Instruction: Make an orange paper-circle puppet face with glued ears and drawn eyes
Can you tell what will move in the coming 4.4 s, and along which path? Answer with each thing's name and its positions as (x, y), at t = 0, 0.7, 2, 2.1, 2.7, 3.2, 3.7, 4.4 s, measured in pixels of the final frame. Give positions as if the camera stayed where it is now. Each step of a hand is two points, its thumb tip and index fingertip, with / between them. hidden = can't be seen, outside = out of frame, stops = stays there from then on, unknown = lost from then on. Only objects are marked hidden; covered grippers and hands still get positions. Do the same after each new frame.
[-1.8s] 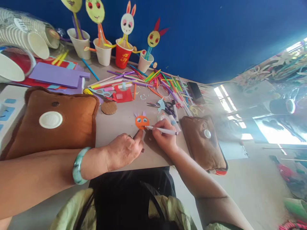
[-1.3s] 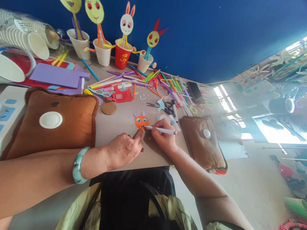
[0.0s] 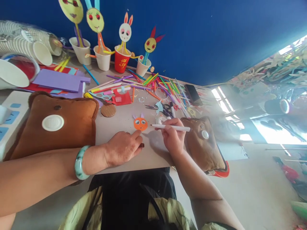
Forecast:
white marker pen: (170, 128) (164, 138) (166, 135) (164, 134) (140, 145) (136, 146) stops
dark marker cap: (142, 146) (140, 138) (148, 134) (151, 133) (132, 133) (128, 135) stops
left hand: (140, 146)/(136, 143) (139, 138)/(133, 138) (142, 134)/(141, 129) (135, 135)/(133, 126) (119, 152)/(116, 151) (119, 151)/(114, 152) (116, 151)/(115, 152) (115, 151)/(115, 152)
right hand: (164, 125)/(166, 127) (158, 137)/(160, 138) (157, 133)/(157, 138) (155, 133)/(155, 136) (137, 150)/(133, 144) (135, 151)/(129, 147) (136, 149)/(129, 145) (138, 148)/(130, 145)

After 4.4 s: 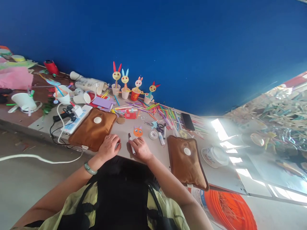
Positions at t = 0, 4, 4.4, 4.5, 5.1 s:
white marker pen: (131, 144) (115, 127) stops
left hand: (119, 143)/(119, 144) (144, 118)/(145, 118) (142, 119)/(144, 120) (142, 119)/(144, 120) (144, 121)/(146, 123)

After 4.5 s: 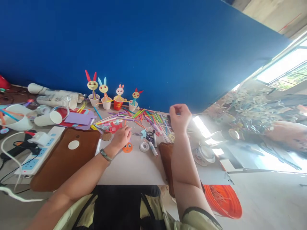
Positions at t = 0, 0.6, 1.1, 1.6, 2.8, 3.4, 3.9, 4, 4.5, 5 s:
green straw: hidden hidden hidden hidden hidden (164, 110) (167, 111) (166, 111) (167, 110) (155, 110)
right hand: (173, 108)/(172, 109) (155, 120)/(154, 121) (155, 120)/(154, 120) (154, 121)/(153, 122) (153, 120)/(153, 122) (162, 115)/(160, 119) (164, 114)/(162, 118) (163, 114)/(162, 117) (163, 113)/(162, 117) (153, 115)/(155, 118)

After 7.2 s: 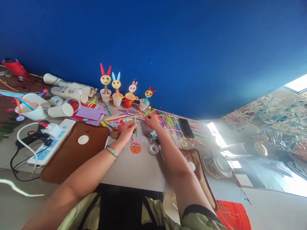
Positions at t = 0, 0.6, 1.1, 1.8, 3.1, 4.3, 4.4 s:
right hand: (144, 117)/(145, 121) (139, 130)/(140, 134) (148, 122)/(149, 126) unknown

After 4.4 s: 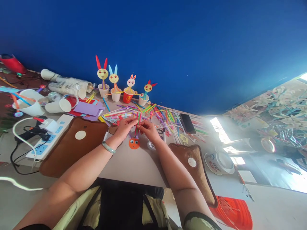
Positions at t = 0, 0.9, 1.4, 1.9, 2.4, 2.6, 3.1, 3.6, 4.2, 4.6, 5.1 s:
green straw: (139, 121) (139, 122) (138, 122) (137, 123) (137, 123) (137, 123) (137, 123) (140, 122) (135, 124) (132, 125) (138, 123)
pink-red straw: (141, 121) (140, 122) (139, 122) (139, 122) (138, 123) (139, 123) (138, 123) (135, 125) (134, 125) (133, 125) (135, 127)
right hand: (136, 125)/(138, 128) (135, 126)/(137, 128) (135, 126)/(136, 130) (136, 126)/(137, 130) (136, 128)/(137, 130) (135, 128)/(136, 130) (136, 128)/(138, 129) (138, 123)/(140, 127) (151, 117)/(150, 118) (144, 112)/(143, 112) (143, 133)/(137, 130)

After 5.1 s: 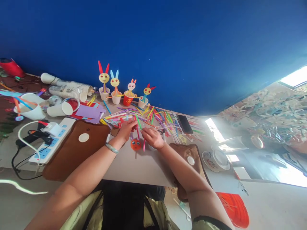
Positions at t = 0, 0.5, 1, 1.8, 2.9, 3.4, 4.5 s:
green straw: (139, 125) (139, 127) (139, 128) (141, 133) (139, 130) (140, 129) (138, 127)
pink-red straw: (144, 143) (154, 129) (142, 126) (143, 132) (141, 129) (142, 128) (139, 127)
left hand: (139, 121)/(136, 125) (140, 120)/(137, 124) (143, 122)/(139, 126) (146, 126)/(142, 128) (143, 124)/(138, 127) (145, 124)/(140, 126) (142, 122)/(138, 125)
right hand: (144, 135)/(139, 132) (150, 129)/(148, 129) (140, 129)/(140, 133) (143, 133)/(142, 139) (140, 137)/(142, 138) (140, 136)/(142, 136) (157, 114)/(156, 115)

